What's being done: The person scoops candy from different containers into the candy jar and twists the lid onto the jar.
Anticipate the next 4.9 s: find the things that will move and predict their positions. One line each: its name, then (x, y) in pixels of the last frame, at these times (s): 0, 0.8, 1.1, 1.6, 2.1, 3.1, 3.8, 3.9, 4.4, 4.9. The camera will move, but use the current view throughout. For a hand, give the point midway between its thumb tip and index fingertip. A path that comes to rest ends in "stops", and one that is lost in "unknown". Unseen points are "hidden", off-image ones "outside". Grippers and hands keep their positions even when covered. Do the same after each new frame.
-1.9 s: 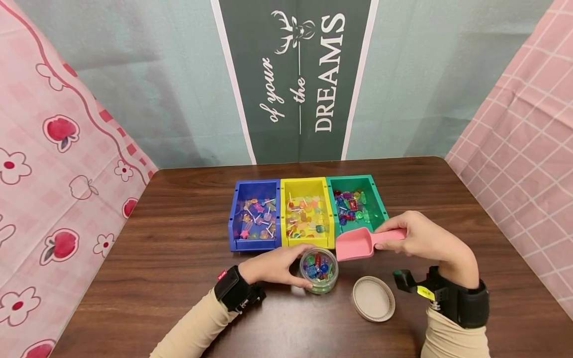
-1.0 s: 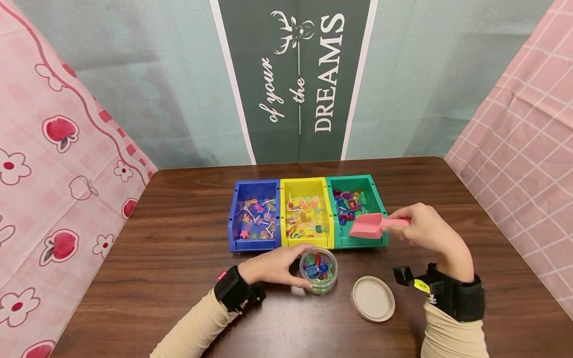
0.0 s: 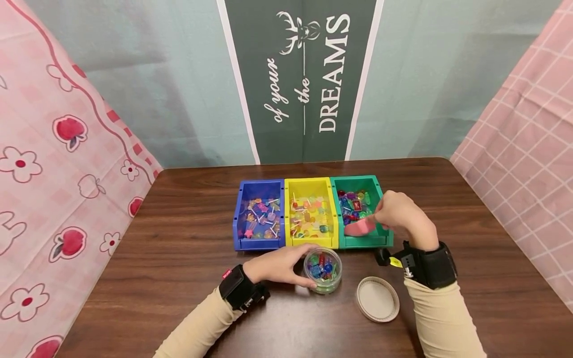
pink plastic scoop: (363, 226) (356, 227) (352, 222) (357, 222) (358, 222) (357, 220) (356, 214) stops
right hand: (385, 224) (371, 225) (366, 221) (375, 231) (375, 237) (374, 236) (368, 229) stops

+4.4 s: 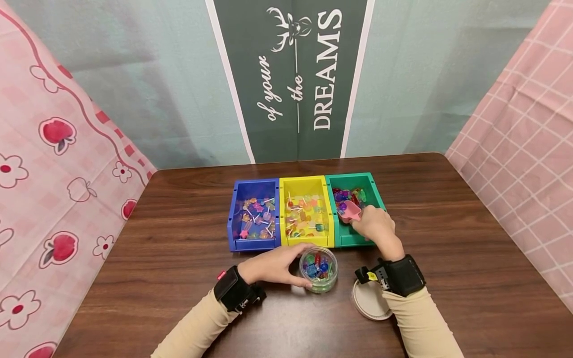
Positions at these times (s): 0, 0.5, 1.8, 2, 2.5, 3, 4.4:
pink plastic scoop: (352, 212) (353, 211) (357, 203) (357, 203) (359, 207) (363, 208) (352, 249)
right hand: (365, 227) (363, 225) (372, 214) (372, 215) (377, 220) (384, 221) (374, 257)

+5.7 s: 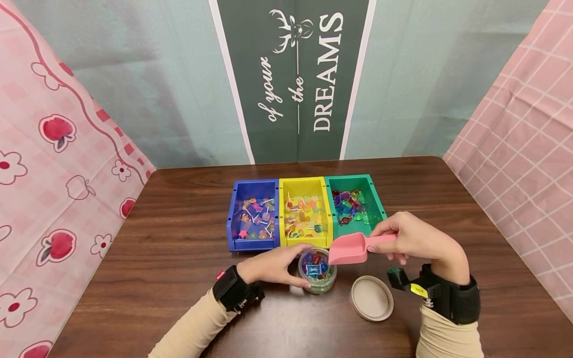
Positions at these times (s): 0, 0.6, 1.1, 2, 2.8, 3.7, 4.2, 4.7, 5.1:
pink plastic scoop: (355, 248) (364, 236) (368, 229) (365, 226) (362, 224) (361, 216) (355, 209) (352, 209) (349, 207)
right hand: (376, 253) (388, 242) (389, 236) (383, 232) (381, 234) (375, 231) (368, 224) (364, 224) (362, 223)

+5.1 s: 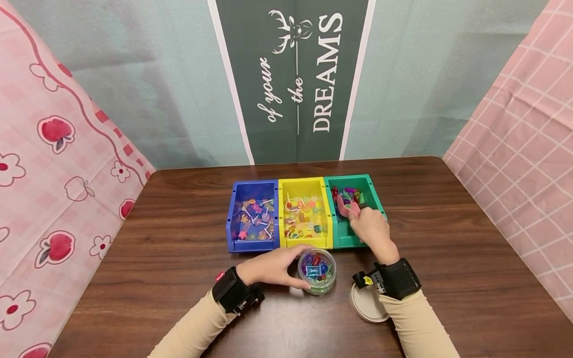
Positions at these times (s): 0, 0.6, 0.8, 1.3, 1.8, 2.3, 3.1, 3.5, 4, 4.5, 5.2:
pink plastic scoop: (349, 208) (351, 209) (351, 208) (352, 208) (355, 203) (357, 200) (358, 202) (360, 204) (364, 205) (366, 207) (362, 220)
right hand: (362, 224) (362, 224) (362, 224) (364, 223) (366, 220) (370, 212) (374, 215) (378, 215) (383, 216) (388, 219) (389, 232)

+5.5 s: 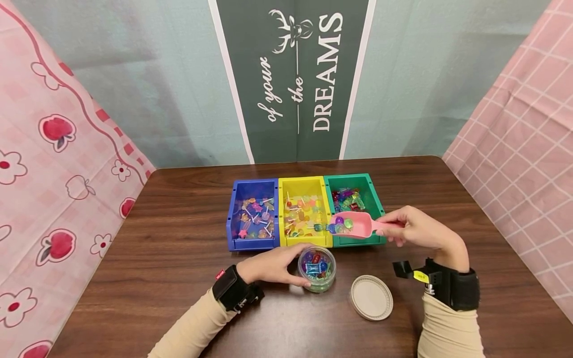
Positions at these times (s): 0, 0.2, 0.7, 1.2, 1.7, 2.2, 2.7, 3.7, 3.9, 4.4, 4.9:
pink plastic scoop: (360, 226) (355, 235) (348, 249) (345, 248) (348, 245) (352, 242) (363, 242) (360, 224) (359, 225) (355, 227) (352, 226)
right hand: (384, 237) (380, 244) (371, 257) (364, 250) (369, 248) (373, 245) (386, 245) (380, 227) (378, 226) (376, 230) (370, 232)

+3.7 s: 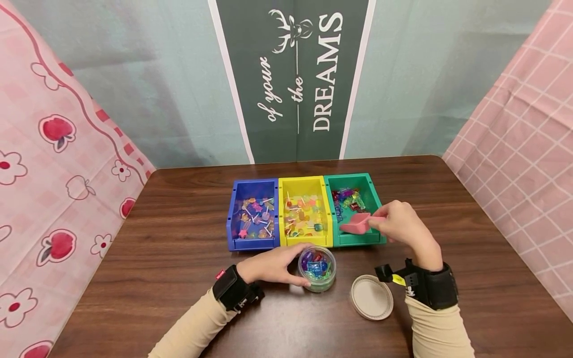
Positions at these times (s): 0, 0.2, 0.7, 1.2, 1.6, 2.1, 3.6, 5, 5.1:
pink plastic scoop: (360, 224) (359, 225) (355, 226) (353, 226) (351, 225) (350, 220) (349, 207) (354, 201) (354, 201)
right hand: (380, 227) (378, 226) (376, 229) (370, 232) (370, 230) (366, 228) (360, 224) (371, 219) (371, 218)

